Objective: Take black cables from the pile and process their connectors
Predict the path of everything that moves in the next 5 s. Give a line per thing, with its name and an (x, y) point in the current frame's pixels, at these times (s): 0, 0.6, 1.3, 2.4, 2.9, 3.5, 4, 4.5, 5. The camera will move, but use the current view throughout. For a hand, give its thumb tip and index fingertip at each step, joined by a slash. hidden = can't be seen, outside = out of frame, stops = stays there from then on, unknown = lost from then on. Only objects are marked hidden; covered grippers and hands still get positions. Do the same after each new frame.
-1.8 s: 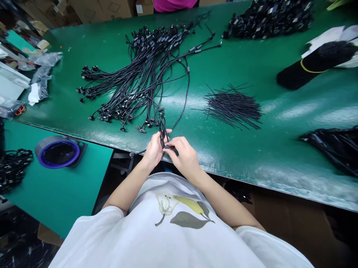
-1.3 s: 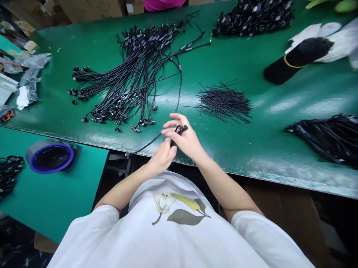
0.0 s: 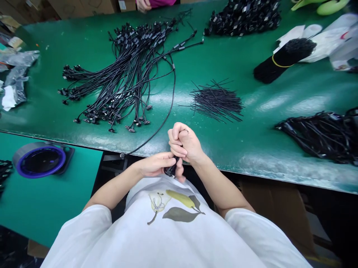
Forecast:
black cable with connectors: (175, 161) (175, 160) (182, 153) (170, 136) (170, 137) (161, 134) (154, 132) (155, 148) (164, 138)
black twist tie: hidden hidden hidden hidden hidden hidden (155, 137) (156, 144) (166, 140)
left hand: (177, 158)/(179, 166) (179, 155)/(174, 164) (176, 153)/(171, 160) (171, 139)/(170, 148) (170, 141)/(175, 135) (171, 151)/(169, 154) (153, 130)/(161, 133) (147, 131)/(164, 141) (167, 144)/(168, 151)
right hand: (182, 131)/(176, 137) (178, 158)/(176, 156) (192, 138)/(189, 138) (221, 93)/(218, 94) (169, 148)/(163, 147) unknown

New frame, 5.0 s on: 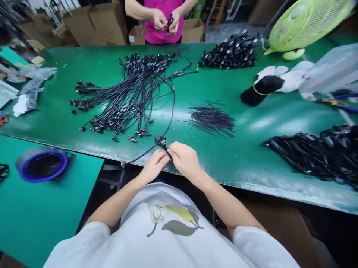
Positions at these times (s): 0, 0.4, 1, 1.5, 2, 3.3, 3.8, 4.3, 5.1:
black cable with connectors: (166, 148) (169, 147) (210, 139) hidden hidden hidden hidden hidden hidden
black cable with connectors: (171, 124) (171, 124) (171, 124) (166, 123) (160, 125) (158, 163) (162, 145) (164, 161) (169, 158)
left hand: (168, 154)/(169, 161) (171, 150)/(174, 146) (171, 158)/(169, 143) (144, 159)/(145, 158) (127, 169)/(131, 172) (131, 143)/(138, 142) (156, 149)/(160, 160) (170, 169)/(169, 173) (171, 164)/(170, 170)
right hand: (169, 150)/(169, 157) (173, 147)/(177, 157) (223, 145)/(216, 139) (340, 142)/outside unknown

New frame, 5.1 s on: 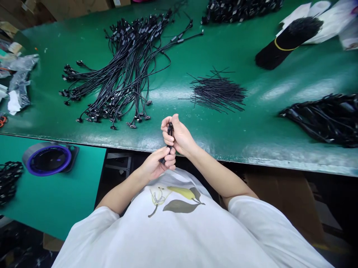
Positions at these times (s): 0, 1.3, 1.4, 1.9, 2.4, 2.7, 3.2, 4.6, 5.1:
black cable with connectors: (169, 141) (164, 123) (162, 123) (161, 131) (175, 141) (172, 134) (176, 150) (178, 126) (168, 143)
left hand: (172, 148)/(172, 153) (161, 127)/(161, 133) (161, 125)/(162, 132) (165, 134)/(165, 146) (175, 140)/(183, 146) (172, 135)/(176, 143) (175, 150)/(172, 158) (179, 129)/(184, 129) (171, 143)/(169, 150)
right hand: (175, 110)/(164, 125) (175, 118)/(170, 117) (172, 119)/(170, 119) (186, 110)/(183, 106) (184, 112)/(176, 127) (174, 124)/(178, 113) (177, 151)/(185, 151) (182, 137)/(179, 137) (170, 149)/(169, 148)

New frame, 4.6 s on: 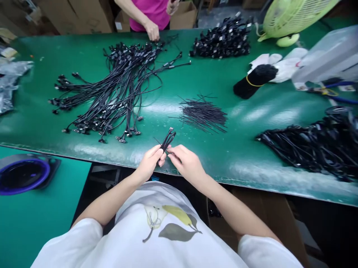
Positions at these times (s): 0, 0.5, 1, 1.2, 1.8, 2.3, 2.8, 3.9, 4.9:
black cable with connectors: (166, 144) (155, 160) (153, 158) (149, 146) (141, 161) (152, 146) (169, 153) (183, 148) hidden
black twist tie: (161, 144) (155, 145) (150, 145) (148, 145) (142, 162) hidden hidden hidden hidden
left hand: (166, 148)/(171, 147) (158, 160)/(156, 167) (155, 164)/(160, 159) (147, 141)/(157, 143) (128, 139)/(149, 153) (151, 152)/(153, 143) (174, 158)/(175, 148) (189, 157)/(188, 151) (133, 136)/(137, 133)
right hand: (168, 155)/(166, 155) (156, 168)/(155, 166) (158, 157)/(160, 161) (150, 148)/(151, 152) (148, 159)/(149, 163) (151, 152)/(155, 161) (172, 144)/(167, 140) (184, 142)/(177, 141) (240, 129)/(227, 127)

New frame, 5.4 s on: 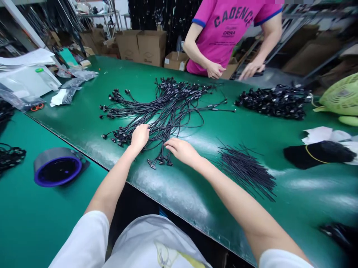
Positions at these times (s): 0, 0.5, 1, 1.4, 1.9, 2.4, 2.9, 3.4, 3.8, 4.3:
black cable with connectors: (155, 125) (164, 121) (206, 144) (212, 207) (185, 185) (162, 169) (187, 193) (189, 199) (189, 211) (198, 220)
left hand: (150, 130)/(151, 128) (137, 149)/(139, 150) (145, 166)/(142, 167) (194, 208)/(194, 206) (161, 179)/(165, 186) (138, 178)/(147, 175) (187, 201)/(187, 197) (185, 199)/(183, 208) (198, 231)/(193, 225) (200, 218)/(202, 229)
right hand: (168, 144)/(164, 144) (188, 86)/(185, 89) unknown

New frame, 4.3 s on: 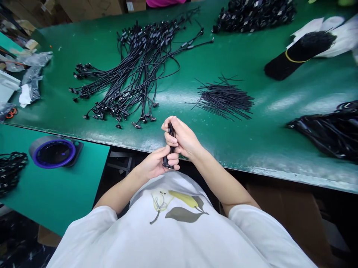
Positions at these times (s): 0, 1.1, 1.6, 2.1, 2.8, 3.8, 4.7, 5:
black cable with connectors: (170, 145) (187, 152) (180, 136) (185, 135) (178, 134) (175, 155) (171, 127) (171, 135)
black twist tie: hidden hidden hidden (232, 101) (179, 140) hidden (170, 129) hidden
left hand: (173, 144)/(178, 152) (188, 150)/(184, 159) (182, 136)/(181, 144) (186, 135)/(187, 137) (178, 136)/(184, 134) (177, 158)/(181, 136) (174, 131)/(177, 119) (164, 124)/(178, 134)
right hand: (172, 116)/(167, 126) (185, 154)/(189, 154) (241, 91)/(237, 92) (236, 102)/(232, 104) (183, 145)/(180, 145) (182, 158)/(182, 158) (172, 130)/(173, 134) (170, 127)/(174, 134)

